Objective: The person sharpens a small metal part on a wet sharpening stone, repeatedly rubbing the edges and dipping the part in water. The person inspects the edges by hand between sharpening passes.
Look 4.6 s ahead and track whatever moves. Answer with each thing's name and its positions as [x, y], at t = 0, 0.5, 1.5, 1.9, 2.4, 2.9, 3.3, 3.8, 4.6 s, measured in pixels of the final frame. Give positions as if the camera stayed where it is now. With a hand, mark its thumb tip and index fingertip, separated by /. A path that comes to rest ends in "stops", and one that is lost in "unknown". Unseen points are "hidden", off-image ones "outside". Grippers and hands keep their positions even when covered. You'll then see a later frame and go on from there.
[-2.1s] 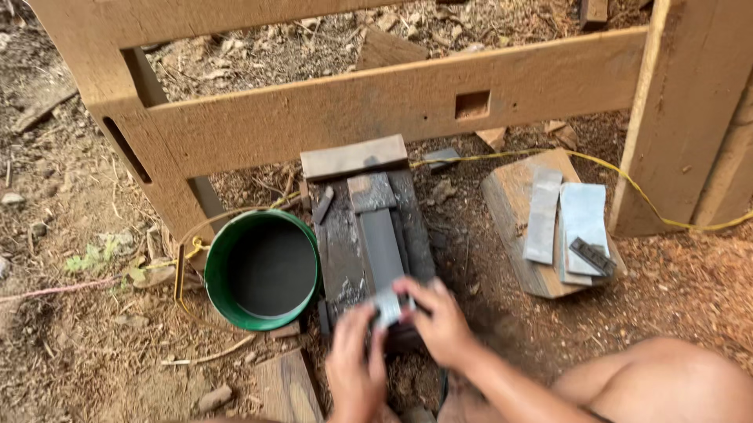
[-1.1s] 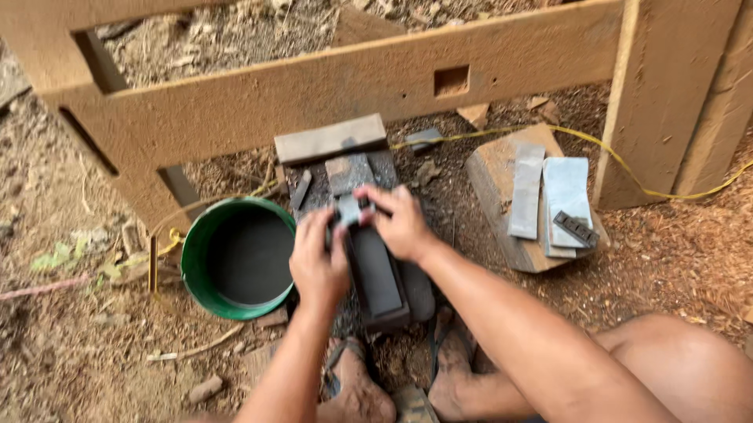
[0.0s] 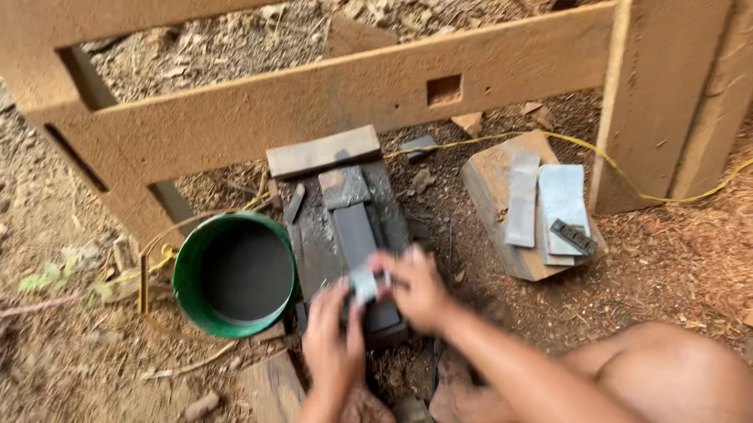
metal blade sharpening jig with black wing nuts: [366, 284] [355, 228] [382, 314] [379, 312] [366, 264] [351, 226] [351, 238] [380, 338] [405, 385]
left hand: [354, 297]/[344, 278] [347, 258]/[340, 238] [363, 308]/[357, 285] [361, 310]/[355, 286] [355, 287]/[348, 265] [343, 260]/[335, 242] [344, 264]/[336, 243] [357, 364]/[345, 354] [408, 412]/[404, 369]
right hand: [372, 279]/[362, 256] [374, 248]/[374, 226] [386, 301]/[385, 274] [383, 296]/[382, 269] [377, 271]/[373, 247] [363, 246]/[365, 223] [364, 254]/[365, 230] [415, 348]/[418, 344] outside

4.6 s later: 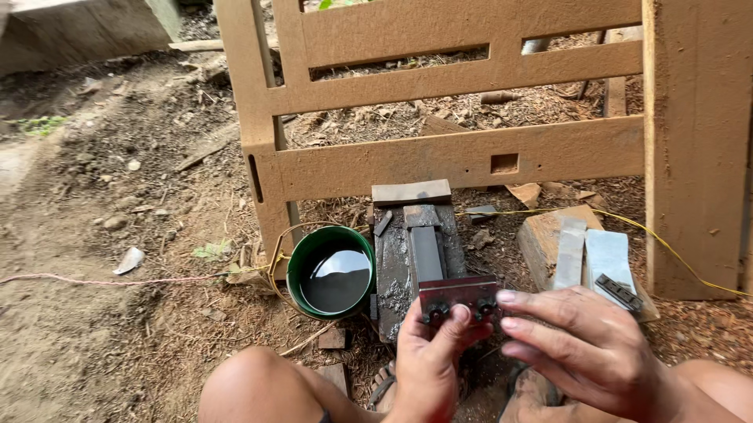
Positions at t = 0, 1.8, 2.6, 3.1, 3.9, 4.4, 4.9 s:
metal blade sharpening jig with black wing nuts: [459, 302] hidden [418, 216] [438, 237] [407, 215] [404, 220] [397, 219]
left hand: [460, 312]/[459, 298] [345, 281]/[338, 269] [416, 228]/[410, 204] [437, 248]/[431, 229] [397, 215]/[397, 194] [387, 217]/[395, 195] [381, 217]/[388, 197]

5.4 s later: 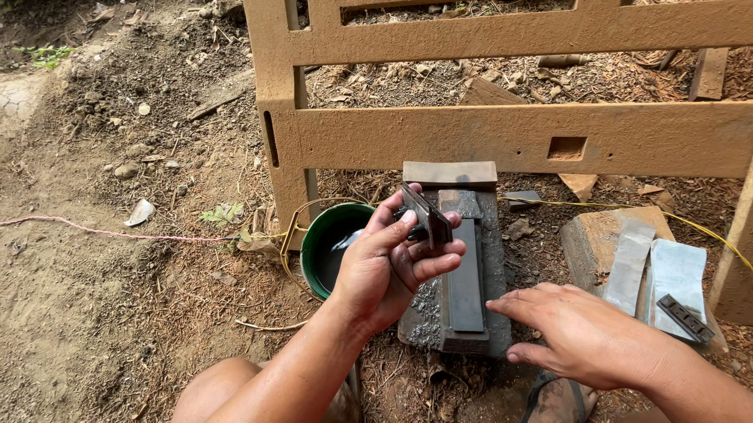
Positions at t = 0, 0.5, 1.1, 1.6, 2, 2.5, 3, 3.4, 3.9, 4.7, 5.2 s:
metal blade sharpening jig with black wing nuts: [425, 219] [400, 220] [399, 265] [422, 284] [427, 286] [428, 291] [431, 291] [436, 287] [437, 292] [431, 307] [434, 311]
left hand: [406, 214]/[414, 189] [377, 216]/[389, 189] [371, 253]/[414, 203] [411, 292]/[441, 219] [420, 285]/[445, 223] [425, 290]/[445, 232] [431, 301]/[446, 235] [439, 326]/[451, 237] [441, 326]/[456, 249] [408, 246]/[468, 266] [416, 251]/[472, 274]
right hand: [513, 356]/[495, 305] [502, 355]/[484, 305] [498, 357]/[483, 306] [504, 359]/[488, 308] [508, 361]/[493, 309] [507, 361]/[492, 308] [508, 360]/[492, 308] [507, 361]/[496, 314] [513, 362]/[500, 318] [482, 353]/[457, 287] [479, 357]/[451, 294]

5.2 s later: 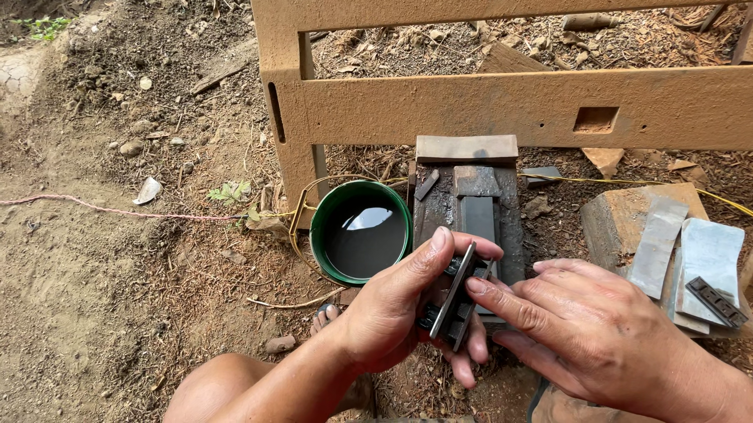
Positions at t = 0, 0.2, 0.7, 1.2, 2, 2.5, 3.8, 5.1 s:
metal blade sharpening jig with black wing nuts: [455, 295] [455, 296] [455, 292] [457, 295] [451, 260] [470, 249] [485, 332] hidden
left hand: [437, 231]/[496, 256] [440, 234]/[495, 256] [444, 237]/[492, 254] [446, 239]/[492, 256] [444, 262]/[439, 190] [475, 266]/[418, 196] [457, 267]/[499, 295] [484, 331]/[530, 356]
right hand: [503, 344]/[475, 277] [503, 346]/[475, 278] [503, 357]/[468, 299] [511, 359]/[474, 300] [502, 332]/[496, 288] [517, 270]/[503, 253] [482, 336]/[500, 294] [505, 396]/[520, 388]

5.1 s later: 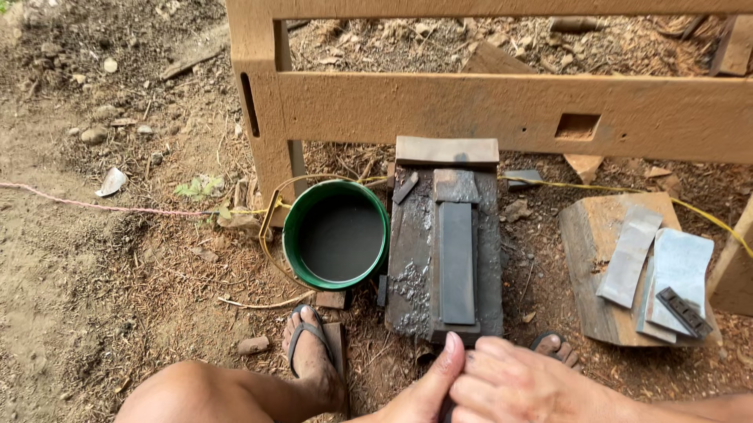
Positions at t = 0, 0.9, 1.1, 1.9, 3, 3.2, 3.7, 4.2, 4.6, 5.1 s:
metal blade sharpening jig with black wing nuts: hidden [422, 303] [426, 311] [415, 309] [369, 155] [368, 160] [383, 224] [383, 228] [380, 230] [395, 234]
left hand: [454, 343]/[498, 370] [398, 262]/[426, 290] [406, 265]/[431, 294] [377, 242]/[412, 269] [332, 130]/[348, 131] [333, 124]/[354, 133] [355, 165]/[377, 184] [354, 170]/[377, 188] [350, 168]/[372, 189] [372, 171]/[389, 193]
right hand: [470, 414]/[486, 405] [451, 376]/[434, 311] [454, 380]/[433, 315] [447, 341]/[474, 323] [382, 162]/[393, 184] [379, 180]/[397, 177] [418, 278]/[399, 245] [417, 287]/[399, 261] [418, 287]/[405, 238] [419, 300]/[410, 269]

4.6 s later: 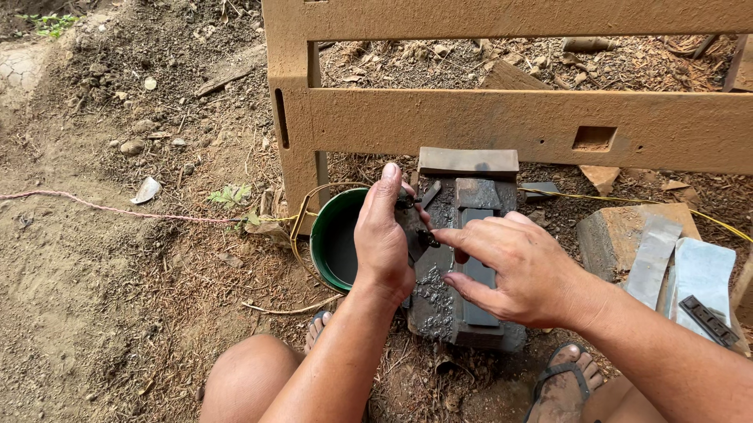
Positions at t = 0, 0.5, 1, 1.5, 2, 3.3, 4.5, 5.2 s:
metal blade sharpening jig with black wing nuts: [414, 228] [427, 233] [421, 238] [427, 237] [442, 247] [484, 293] [483, 273] [486, 278]
small flat metal planer blade: hidden hidden hidden hidden hidden [501, 290] [546, 274] [565, 255]
left hand: [388, 171]/[407, 191] [407, 174]/[421, 195] [405, 181]/[419, 200] [411, 188]/[423, 207] [422, 193]/[442, 216] [473, 291]/[462, 253] [482, 281]/[475, 260] [473, 281]/[471, 259]
right hand: [450, 282]/[437, 236] [452, 294]/[442, 265] [461, 301]/[439, 258] [461, 313]/[445, 282] [463, 298]/[453, 265] [503, 284]/[494, 285] [502, 292]/[508, 291] [523, 275]/[523, 278]

